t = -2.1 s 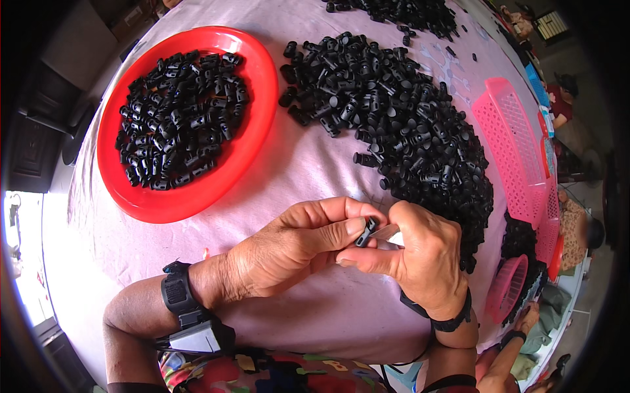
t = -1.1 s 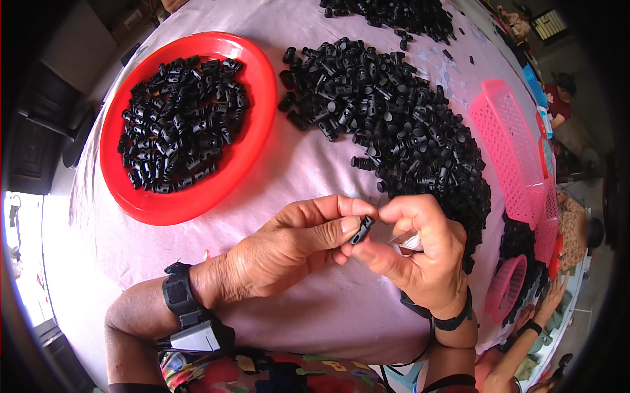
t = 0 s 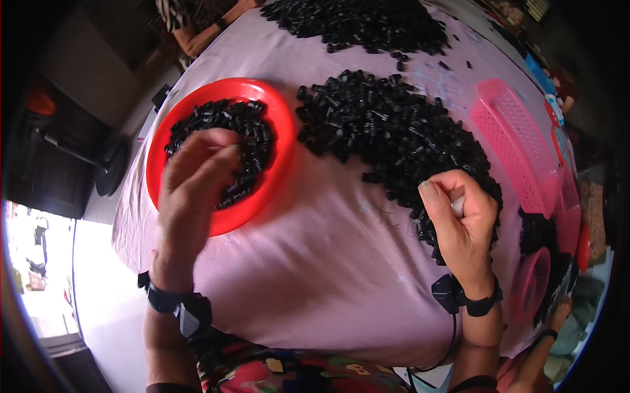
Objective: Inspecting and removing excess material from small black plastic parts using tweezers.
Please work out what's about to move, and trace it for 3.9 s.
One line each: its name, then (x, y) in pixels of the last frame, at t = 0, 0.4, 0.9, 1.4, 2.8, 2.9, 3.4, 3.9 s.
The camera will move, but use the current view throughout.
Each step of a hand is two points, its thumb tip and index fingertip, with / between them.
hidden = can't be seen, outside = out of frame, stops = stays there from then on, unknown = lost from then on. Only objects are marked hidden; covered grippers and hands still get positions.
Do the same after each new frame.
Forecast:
small metal blade tool with white wrapped handle: (457, 205) (455, 206) (428, 218) (427, 227) (428, 223) (427, 223) (429, 223) (409, 231)
small black plastic part: (372, 178) (379, 191) (387, 208) (385, 219) (387, 219) (387, 220) (384, 223) (385, 226)
left hand: (228, 152)/(234, 140) (368, 196)/(377, 180) (374, 213)/(378, 205) (375, 220)/(383, 221) (377, 222)/(390, 228) (379, 225)/(392, 230) (370, 223)/(390, 223) (374, 226)/(389, 217)
right hand: (426, 185)/(429, 192) (426, 192)/(430, 192) (400, 218)/(400, 198) (396, 227)/(390, 211) (396, 225)/(393, 215) (395, 225)/(394, 214) (396, 223)/(391, 211) (366, 255)/(404, 229)

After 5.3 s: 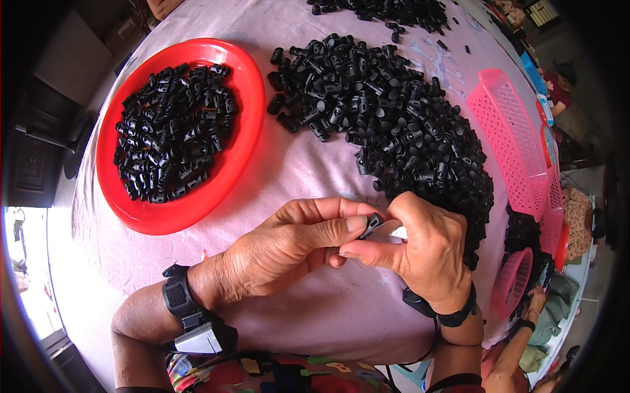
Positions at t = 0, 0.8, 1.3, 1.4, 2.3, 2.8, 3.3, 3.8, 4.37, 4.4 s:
small metal blade tool with white wrapped handle: (393, 231) (394, 229) (393, 230) (392, 230) (390, 230) (401, 235) (415, 247) (417, 243) (393, 234) (393, 234)
right hand: (348, 253)/(398, 229) (348, 252)/(402, 230) (347, 252)/(401, 230) (347, 253)/(402, 230) (346, 251)/(404, 235) (352, 242)/(391, 222) (372, 241)/(380, 215) (371, 252)/(388, 219) (347, 262)/(395, 231) (346, 263)/(395, 231)

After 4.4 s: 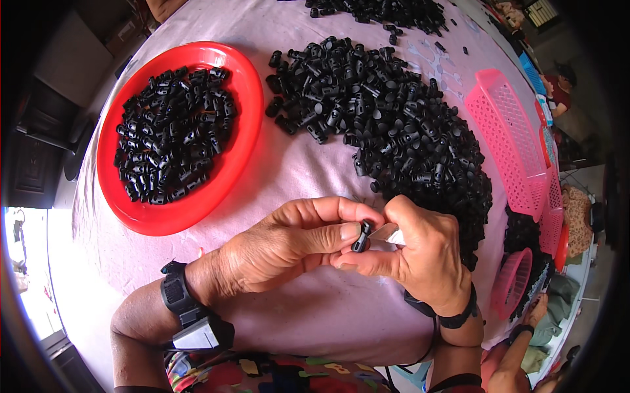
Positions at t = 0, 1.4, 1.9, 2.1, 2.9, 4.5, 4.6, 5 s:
right hand: (344, 263)/(392, 232) (346, 257)/(400, 234) (346, 257)/(400, 234) (342, 262)/(402, 237) (341, 261)/(394, 238) (344, 262)/(400, 237) (344, 262)/(400, 237) (343, 263)/(400, 242)

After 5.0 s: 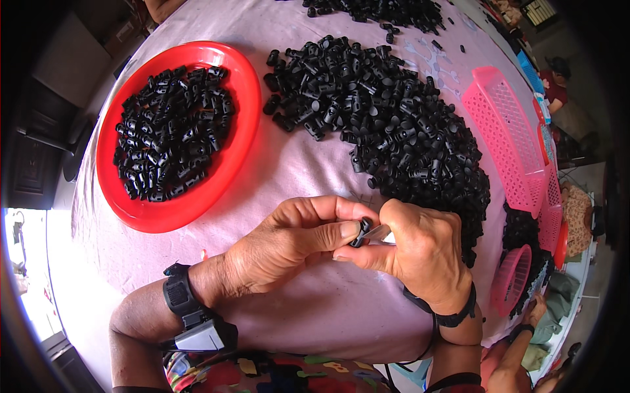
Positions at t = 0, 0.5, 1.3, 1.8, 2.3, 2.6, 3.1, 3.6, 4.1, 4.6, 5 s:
small metal blade tool with white wrapped handle: (384, 234) (407, 250) (410, 238) (424, 231) (427, 230) (426, 233) (431, 234) (422, 232) (441, 225) (467, 210) (468, 218)
small black plastic part: (361, 232) (358, 229) (364, 227) (368, 222) (371, 220) (367, 220) (370, 220) (374, 218) hidden hidden hidden
left hand: (357, 228)/(376, 218) (350, 219)/(372, 210) (350, 235)/(371, 215) (347, 231)/(373, 203) (348, 226)/(372, 203) (351, 232)/(373, 201) (349, 238)/(371, 200) (359, 230)/(374, 211) (166, 157)/(162, 117) (221, 147)/(233, 112) (353, 163)/(367, 144)
right hand: (340, 259)/(397, 238) (355, 245)/(379, 208) (374, 235)/(380, 215) (382, 225)/(386, 206) (383, 223)/(389, 205) (381, 225)/(387, 208) (386, 224)/(389, 206) (383, 223)/(382, 206) (399, 210)/(403, 198) (436, 196)/(438, 185) (433, 205)/(438, 193)

